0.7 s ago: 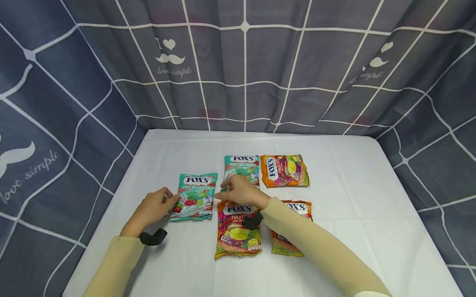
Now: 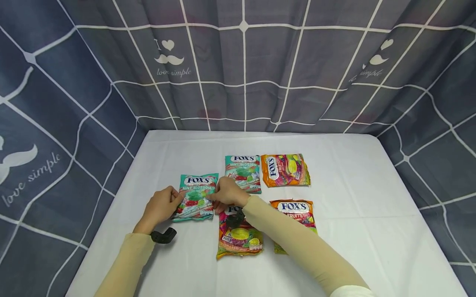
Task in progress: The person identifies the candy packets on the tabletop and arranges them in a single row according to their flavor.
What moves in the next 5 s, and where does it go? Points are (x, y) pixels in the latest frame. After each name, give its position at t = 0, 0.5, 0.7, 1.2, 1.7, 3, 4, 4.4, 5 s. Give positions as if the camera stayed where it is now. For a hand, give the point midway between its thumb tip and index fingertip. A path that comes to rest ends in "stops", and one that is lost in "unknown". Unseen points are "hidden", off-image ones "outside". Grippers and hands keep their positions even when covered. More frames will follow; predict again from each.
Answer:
teal Fox's mint candy packet: (196, 197) (193, 195) (188, 189) (179, 172) (173, 162) (165, 159) (170, 161) (162, 162) (162, 162)
left hand: (178, 199) (174, 195) (169, 190) (160, 172) (154, 160) (145, 159) (160, 148) (187, 150) (213, 161)
right hand: (208, 203) (205, 197) (200, 192) (188, 172) (181, 163) (174, 160) (183, 158) (202, 156) (238, 157)

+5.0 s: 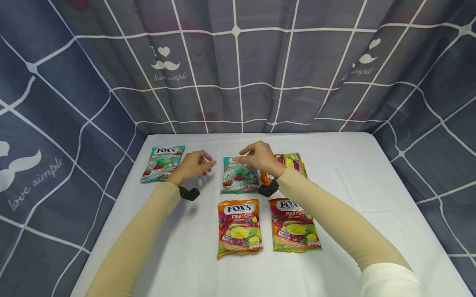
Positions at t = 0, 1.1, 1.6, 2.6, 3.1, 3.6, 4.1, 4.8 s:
teal Fox's mint candy packet: (239, 176) (240, 173) (240, 174) (225, 165) (210, 161) (199, 161) stops
left hand: (211, 163) (224, 178) (225, 177) (211, 167) (195, 160) (184, 160) stops
right hand: (235, 157) (252, 179) (252, 179) (237, 167) (219, 162) (208, 163) stops

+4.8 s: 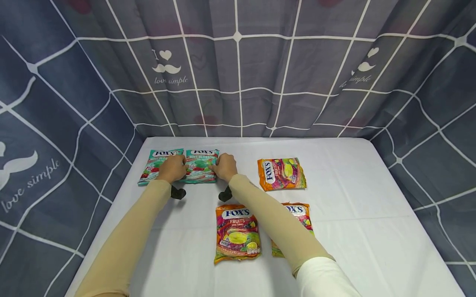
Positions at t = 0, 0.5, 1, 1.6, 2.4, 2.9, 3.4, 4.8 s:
orange Fox's fruits candy packet: (282, 174) (282, 174) (282, 174) (282, 174) (282, 174) (282, 176) (282, 176) (254, 164)
left hand: (183, 166) (183, 168) (184, 164) (218, 165) (253, 177) (259, 176) (261, 176) (238, 151)
right hand: (210, 169) (210, 169) (217, 163) (262, 161) (304, 170) (299, 174) (299, 174) (264, 178)

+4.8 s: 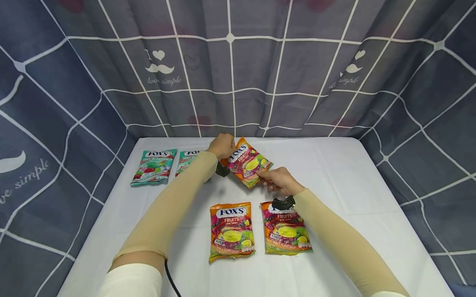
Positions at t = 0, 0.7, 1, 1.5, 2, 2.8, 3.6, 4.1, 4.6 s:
orange Fox's fruits candy packet: (248, 163) (235, 161) (236, 162) (237, 162) (236, 163) (230, 162) stops
left hand: (232, 150) (228, 145) (230, 147) (231, 146) (230, 147) (229, 144) (207, 224) (211, 236) (213, 236)
right hand: (257, 177) (230, 178) (228, 180) (231, 180) (231, 181) (239, 188) (248, 223) (246, 232) (246, 234)

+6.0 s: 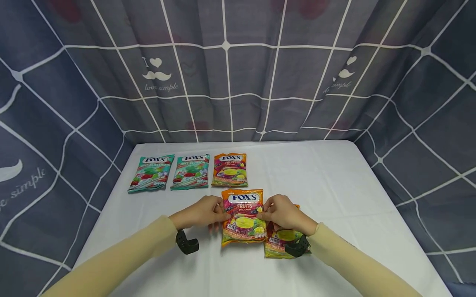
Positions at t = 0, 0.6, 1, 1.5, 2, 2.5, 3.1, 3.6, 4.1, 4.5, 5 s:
orange Fox's fruits candy packet: (244, 216) (254, 196) (260, 185) (266, 172) (271, 166) stops
left hand: (226, 219) (236, 198) (243, 187) (251, 174) (255, 169) (256, 169) (257, 171) (257, 172) (256, 167) (259, 170) (260, 196)
right hand: (259, 217) (269, 196) (275, 186) (280, 175) (285, 168) (284, 167) (282, 168) (282, 168) (284, 167) (290, 172) (296, 195)

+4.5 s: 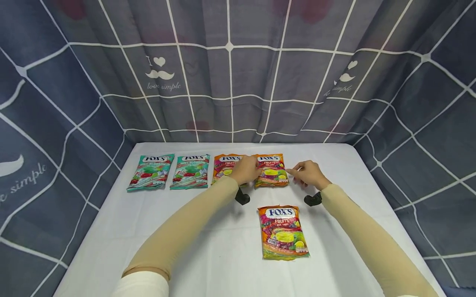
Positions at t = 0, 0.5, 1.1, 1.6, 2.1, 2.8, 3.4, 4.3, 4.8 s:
orange Fox's fruits candy packet: (283, 233) (283, 233) (283, 233) (283, 232) (283, 232) (287, 227) (297, 207) (310, 177) (310, 172)
left hand: (259, 171) (260, 197) (258, 231) (263, 239) (265, 239) (269, 235) (280, 213) (295, 183) (295, 179)
right hand: (290, 174) (296, 197) (302, 227) (300, 233) (299, 235) (304, 230) (314, 212) (326, 180) (326, 173)

